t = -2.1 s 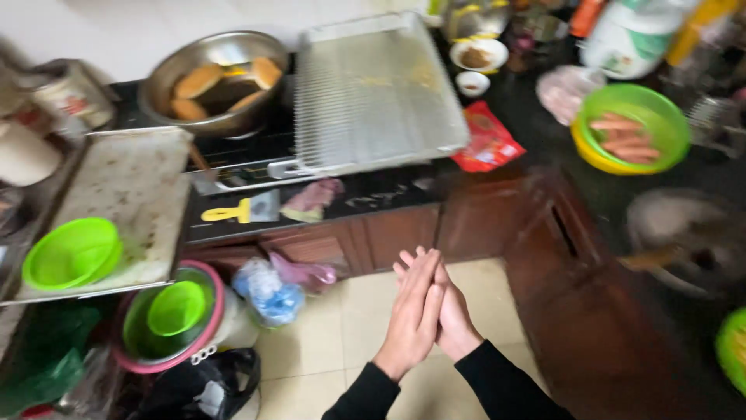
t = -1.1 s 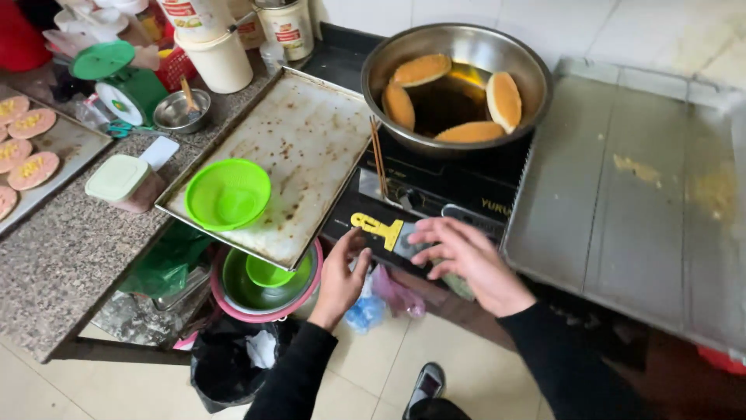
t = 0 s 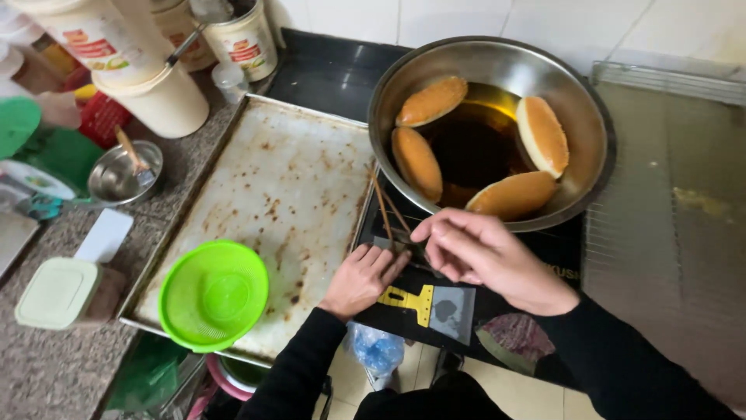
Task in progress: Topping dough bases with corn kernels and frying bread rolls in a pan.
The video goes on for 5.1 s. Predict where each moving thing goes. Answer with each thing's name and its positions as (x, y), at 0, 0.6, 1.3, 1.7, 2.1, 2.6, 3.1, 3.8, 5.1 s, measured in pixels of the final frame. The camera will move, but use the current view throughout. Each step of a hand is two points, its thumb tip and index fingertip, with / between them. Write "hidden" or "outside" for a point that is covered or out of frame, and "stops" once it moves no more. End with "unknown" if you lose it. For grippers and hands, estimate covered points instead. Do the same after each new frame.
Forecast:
wooden chopstick: (382, 211) (390, 211) (417, 218) (468, 126) (470, 115) (489, 132) (492, 121) (406, 77) (411, 101)
wooden chopstick: (394, 210) (400, 214) (422, 219) (591, 138) (661, 111) (635, 129) (620, 122) (564, 104) (518, 101)
golden oval bread roll: (432, 102) (432, 102) (432, 102) (432, 102) (432, 102) (432, 102) (432, 102) (432, 102) (451, 117)
left hand: (399, 269)/(407, 256) (424, 260)/(425, 253) (435, 279)/(437, 251) (477, 156)/(485, 144) (484, 109)/(487, 107) (500, 128)/(503, 128) (504, 111)/(505, 111) (402, 77)/(405, 76) (411, 95)/(409, 93)
right hand: (438, 231)/(416, 242) (491, 205)/(467, 214) (429, 243)/(428, 221) (586, 129)/(587, 132) (686, 103)/(672, 108) (655, 117)/(640, 124) (638, 108)/(624, 122) (586, 103)/(577, 96) (532, 91)/(520, 97)

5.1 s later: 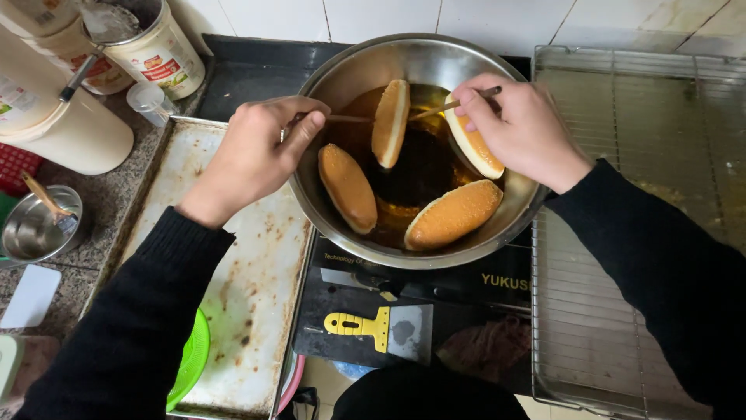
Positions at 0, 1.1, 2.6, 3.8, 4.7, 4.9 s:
wooden chopstick: (333, 118) (269, 57) hidden (655, 369) stops
wooden chopstick: (455, 104) (501, 76) hidden (667, 381) stops
left hand: (323, 119)/(325, 113) (225, 88)/(242, 71) (377, 264)/(382, 236) outside outside outside
right hand: (464, 96)/(454, 101) (527, 73)/(504, 65) (582, 243)/(568, 213) outside/(662, 405) outside outside

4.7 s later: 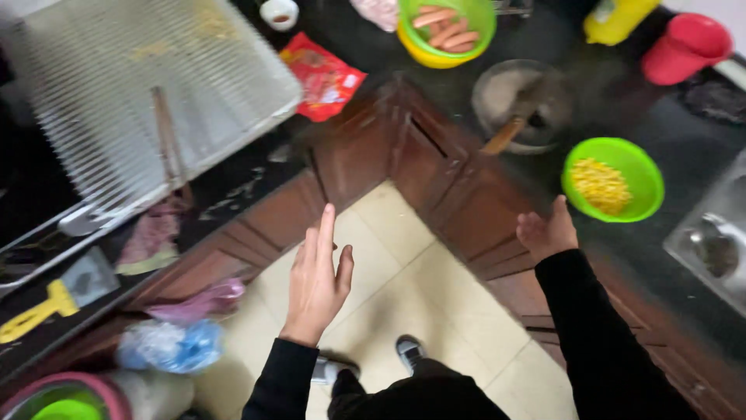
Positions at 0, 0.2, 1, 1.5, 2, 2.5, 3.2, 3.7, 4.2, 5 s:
green colander of corn kernels: (613, 180) (603, 187) (342, 304) outside outside outside outside outside outside outside
left hand: (343, 249)/(328, 209) (397, 271)/(384, 224) outside outside outside outside outside outside outside outside
right hand: (556, 199)/(537, 214) (586, 207)/(570, 220) (383, 312)/(377, 306) outside outside outside outside outside outside outside

